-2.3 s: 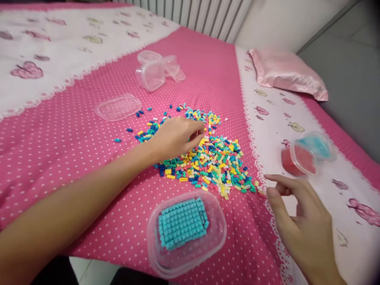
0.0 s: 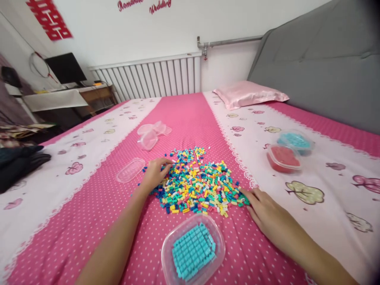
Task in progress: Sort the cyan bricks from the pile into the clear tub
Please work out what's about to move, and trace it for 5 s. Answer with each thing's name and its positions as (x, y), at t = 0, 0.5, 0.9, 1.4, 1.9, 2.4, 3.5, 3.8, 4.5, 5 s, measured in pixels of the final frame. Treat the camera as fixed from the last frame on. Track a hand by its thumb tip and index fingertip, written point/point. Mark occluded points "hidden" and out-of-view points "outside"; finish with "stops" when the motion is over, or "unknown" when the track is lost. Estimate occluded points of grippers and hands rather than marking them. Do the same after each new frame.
left hand: (171, 165)/(173, 165) (166, 161)/(171, 157) (151, 157)/(156, 156) (157, 157)/(153, 165) (152, 154)/(147, 169) (148, 155)/(152, 153) (172, 164)/(174, 164) (184, 158)/(181, 153) (181, 160)/(178, 155) (180, 156)/(181, 157)

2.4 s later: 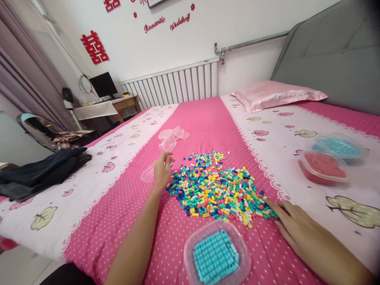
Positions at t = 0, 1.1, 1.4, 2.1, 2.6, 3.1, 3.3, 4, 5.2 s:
small cyan brick: hidden hidden hidden hidden hidden hidden hidden (242, 222) (231, 243)
left hand: (170, 157)/(173, 154) (191, 166)/(194, 166) (202, 161)/(200, 156) (199, 163)/(196, 157) (199, 159)/(199, 160) (196, 152)/(196, 152) (196, 150)/(196, 149) (243, 227)/(241, 226) (228, 222)/(227, 219)
right hand: (280, 217)/(266, 201) (282, 216)/(266, 201) (280, 215)/(264, 201) (283, 219)/(262, 201) (284, 216)/(263, 196) (281, 215)/(263, 193) (286, 211)/(265, 191) (248, 223)/(240, 223) (237, 239)/(233, 244)

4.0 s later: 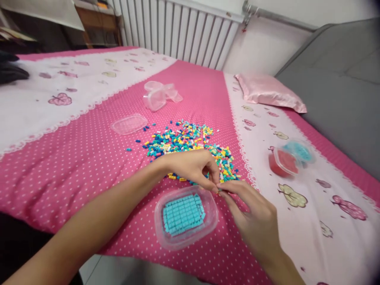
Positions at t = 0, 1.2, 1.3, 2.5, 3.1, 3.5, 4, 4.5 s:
small cyan brick: (218, 191) (200, 206) (201, 208) (202, 211) (203, 209) stops
left hand: (219, 195)/(216, 194) (203, 189)/(202, 187) (201, 191)/(202, 187) (198, 188)/(203, 184) (202, 187)/(204, 182) (200, 187)/(204, 185) (202, 189)/(203, 186) (204, 185)/(205, 182)
right hand: (224, 193)/(218, 191) (208, 204)/(202, 207) (207, 206)/(203, 210) (206, 201)/(206, 210) (209, 202)/(204, 209) (211, 204)/(205, 209) (209, 203)/(207, 207) (209, 206)/(207, 201)

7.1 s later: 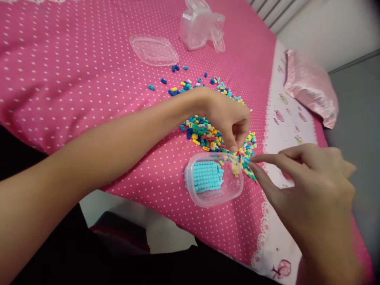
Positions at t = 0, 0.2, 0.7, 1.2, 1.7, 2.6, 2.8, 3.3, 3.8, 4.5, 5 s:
small cyan brick: hidden (249, 150) (230, 161) (218, 163) (218, 162) (213, 159) stops
left hand: (232, 161)/(233, 156) (240, 160)/(241, 156) (237, 140)/(235, 138) (236, 143)/(233, 141) (235, 146)/(233, 142) (235, 148)/(232, 144) (235, 147)/(233, 144) (234, 147)/(232, 146) (234, 147)/(232, 145) (232, 142)/(233, 147) (232, 141)/(232, 146)
right hand: (254, 163)/(255, 162) (253, 155)/(255, 152) (242, 158)/(234, 159) (229, 161)/(223, 162) (236, 160)/(225, 164) (224, 153)/(220, 162) (223, 154)/(219, 160) (232, 157)/(218, 161) (242, 160)/(231, 169) (226, 156)/(223, 162) (225, 156)/(222, 163)

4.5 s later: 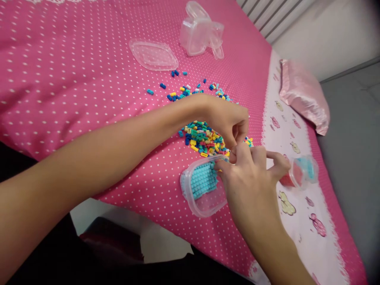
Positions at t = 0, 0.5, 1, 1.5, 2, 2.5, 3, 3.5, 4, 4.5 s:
left hand: (230, 150)/(232, 154) (231, 149)/(231, 153) (231, 152)/(230, 153) (230, 152)/(230, 152) (226, 152)/(229, 150) (231, 152)/(228, 152) (226, 148)/(220, 146) stops
right hand: (225, 163)/(222, 169) (224, 163)/(221, 170) (224, 160)/(222, 168) (226, 162)/(220, 166) (219, 158)/(217, 165) (228, 169)/(224, 167) (246, 197)/(231, 196) (226, 186)/(224, 186) (229, 179)/(224, 183) (231, 180)/(228, 184)

